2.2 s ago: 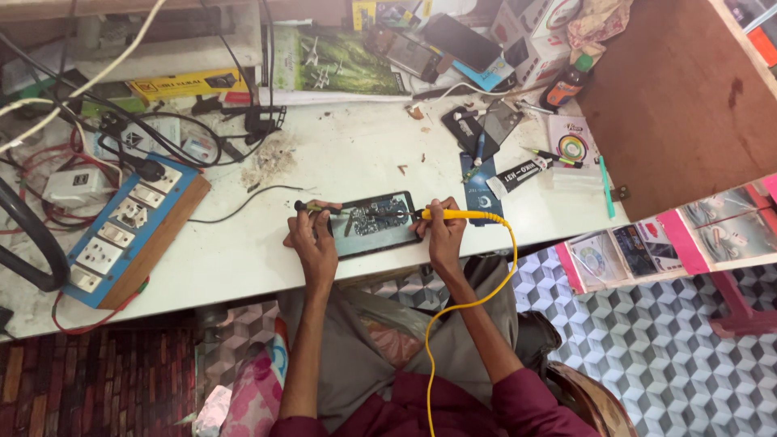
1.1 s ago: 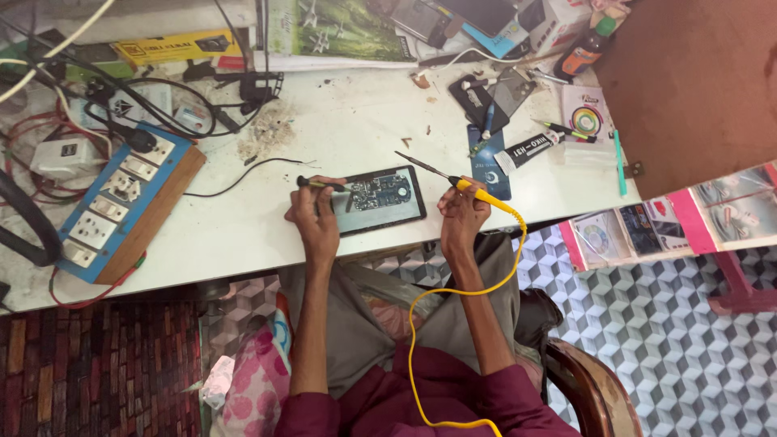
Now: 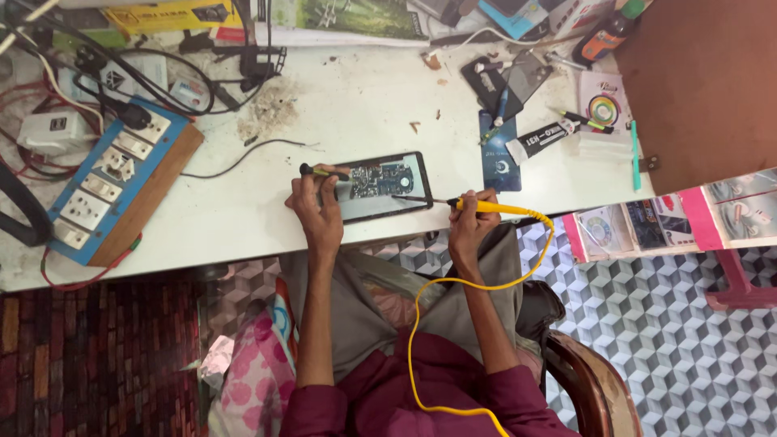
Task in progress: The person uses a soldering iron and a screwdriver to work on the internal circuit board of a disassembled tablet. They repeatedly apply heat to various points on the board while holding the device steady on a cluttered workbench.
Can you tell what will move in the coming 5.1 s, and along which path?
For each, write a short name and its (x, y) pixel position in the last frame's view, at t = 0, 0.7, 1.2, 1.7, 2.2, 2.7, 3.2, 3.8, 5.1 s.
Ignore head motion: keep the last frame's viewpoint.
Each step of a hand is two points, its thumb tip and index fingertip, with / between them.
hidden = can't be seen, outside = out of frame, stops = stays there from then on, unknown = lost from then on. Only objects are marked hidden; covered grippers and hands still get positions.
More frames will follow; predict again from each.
right hand: (471, 186)/(468, 200) (471, 186)/(466, 200) (479, 187)/(472, 198) (479, 188)/(471, 200) (473, 186)/(468, 199) (471, 187)/(463, 201) (474, 187)/(466, 200) (473, 186)/(466, 198) (457, 178)/(461, 189)

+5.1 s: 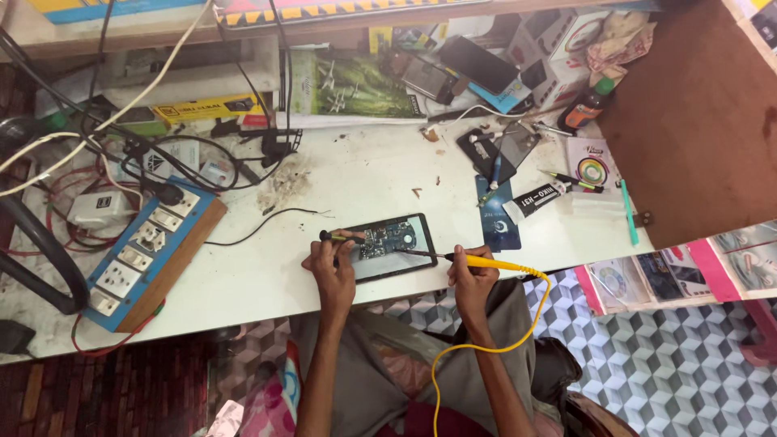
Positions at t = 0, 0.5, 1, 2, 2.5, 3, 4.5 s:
yellow soldering iron: (464, 259) (473, 245) (480, 232) (493, 241) (479, 253) (456, 263) (468, 258)
small green and black screwdriver: (341, 238) (340, 238) (340, 236) (339, 231) (331, 236) (283, 279) (310, 264)
left hand: (350, 240)/(351, 237) (349, 238)/(348, 237) (350, 230)/(351, 229) (348, 229)/(347, 226) (343, 232)/(344, 227) (285, 267)/(284, 263) (311, 267)/(316, 249)
right hand: (457, 242)/(462, 252) (469, 239)/(471, 228) (477, 223)/(474, 214) (492, 227)/(490, 222) (470, 242)/(469, 230) (451, 266)/(443, 246) (462, 255)/(456, 238)

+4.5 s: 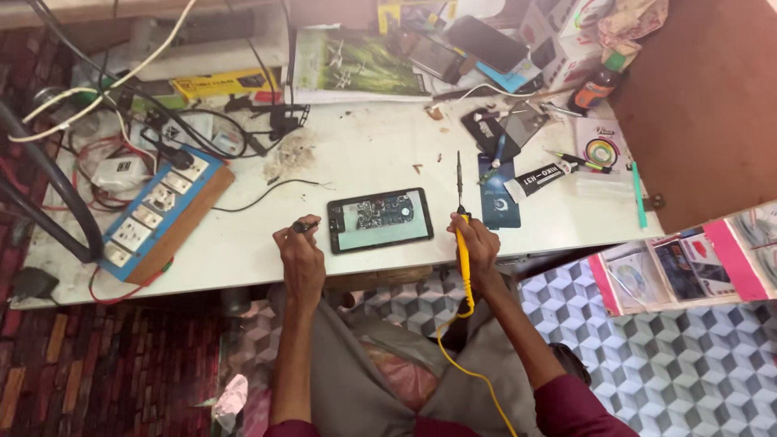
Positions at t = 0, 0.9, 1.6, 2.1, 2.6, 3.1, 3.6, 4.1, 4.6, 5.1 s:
yellow soldering iron: (461, 227) (458, 241) (478, 220) (471, 201) (484, 205) (490, 211) (489, 211) (496, 216) (494, 216) (473, 195)
small green and black screwdriver: (306, 226) (301, 227) (321, 213) (305, 199) (296, 204) (295, 208) (299, 208) (305, 218) (301, 215) (297, 220)
left hand: (307, 230)/(312, 212) (307, 217)/(309, 213) (328, 204)/(332, 203) (312, 189)/(313, 184) (301, 194)/(304, 190) (298, 195)/(300, 188) (300, 199)/(301, 192) (309, 215)/(311, 211) (304, 210)/(305, 207) (303, 214)/(303, 211)
right hand: (457, 225)/(450, 205) (446, 226)/(439, 209) (469, 207)/(471, 192) (474, 184)/(461, 184) (490, 181)/(475, 186) (496, 186)/(483, 189) (489, 194)/(487, 187) (494, 206)/(500, 202) (491, 207)/(495, 201) (473, 190)/(471, 179)

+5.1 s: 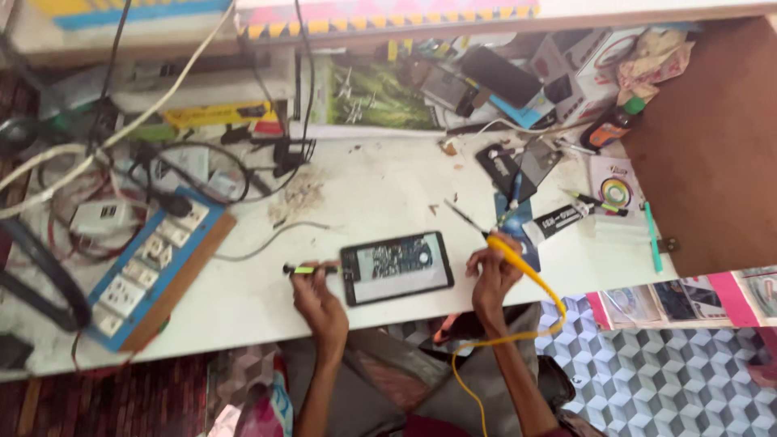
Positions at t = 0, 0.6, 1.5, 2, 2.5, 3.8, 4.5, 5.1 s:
yellow soldering iron: (498, 244) (505, 250) (495, 267) (470, 271) (464, 251) (454, 252) (443, 263) (446, 260)
small green and black screwdriver: (310, 271) (321, 248) (312, 242) (287, 239) (299, 255) (299, 253) (300, 274) (264, 317)
left hand: (316, 265)/(315, 260) (330, 246)/(331, 240) (317, 244)/(321, 243) (293, 239)/(297, 235) (304, 255)/(308, 248) (311, 252)/(313, 249) (311, 274)/(318, 269) (309, 354)/(327, 335)
right hand: (500, 240)/(494, 225) (523, 239)/(504, 224) (506, 245)/(484, 251) (484, 253)/(459, 257) (475, 236)/(455, 229) (453, 236)/(443, 236) (438, 242)/(438, 253) (442, 240)/(442, 251)

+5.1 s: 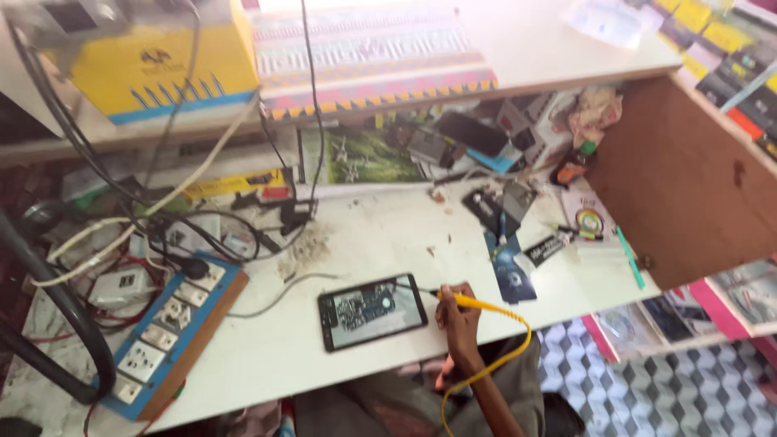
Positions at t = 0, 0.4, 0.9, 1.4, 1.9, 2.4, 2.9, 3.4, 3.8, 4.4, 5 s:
small green and black screwdriver: (283, 368) (258, 404) (338, 302) (319, 305) (310, 310) (310, 309) (311, 306) (310, 309) (311, 309) (309, 308) (301, 313)
left hand: (331, 401)/(346, 379) (259, 397)/(257, 393) (349, 305)/(351, 304) (326, 304)/(329, 300) (321, 302)/(323, 298) (321, 303)/(324, 298) (322, 301)/(326, 297) (321, 302)/(325, 299) (321, 303)/(325, 298) (320, 302)/(324, 300) (297, 301)/(315, 292)
right hand: (443, 279)/(444, 290) (448, 276)/(449, 290) (453, 278)/(448, 292) (447, 283)/(447, 297) (447, 286)/(451, 303) (462, 273)/(453, 274) (455, 279)/(448, 281) (456, 277)/(459, 296) (458, 281)/(449, 283) (454, 283)/(443, 288) (458, 277)/(445, 278)

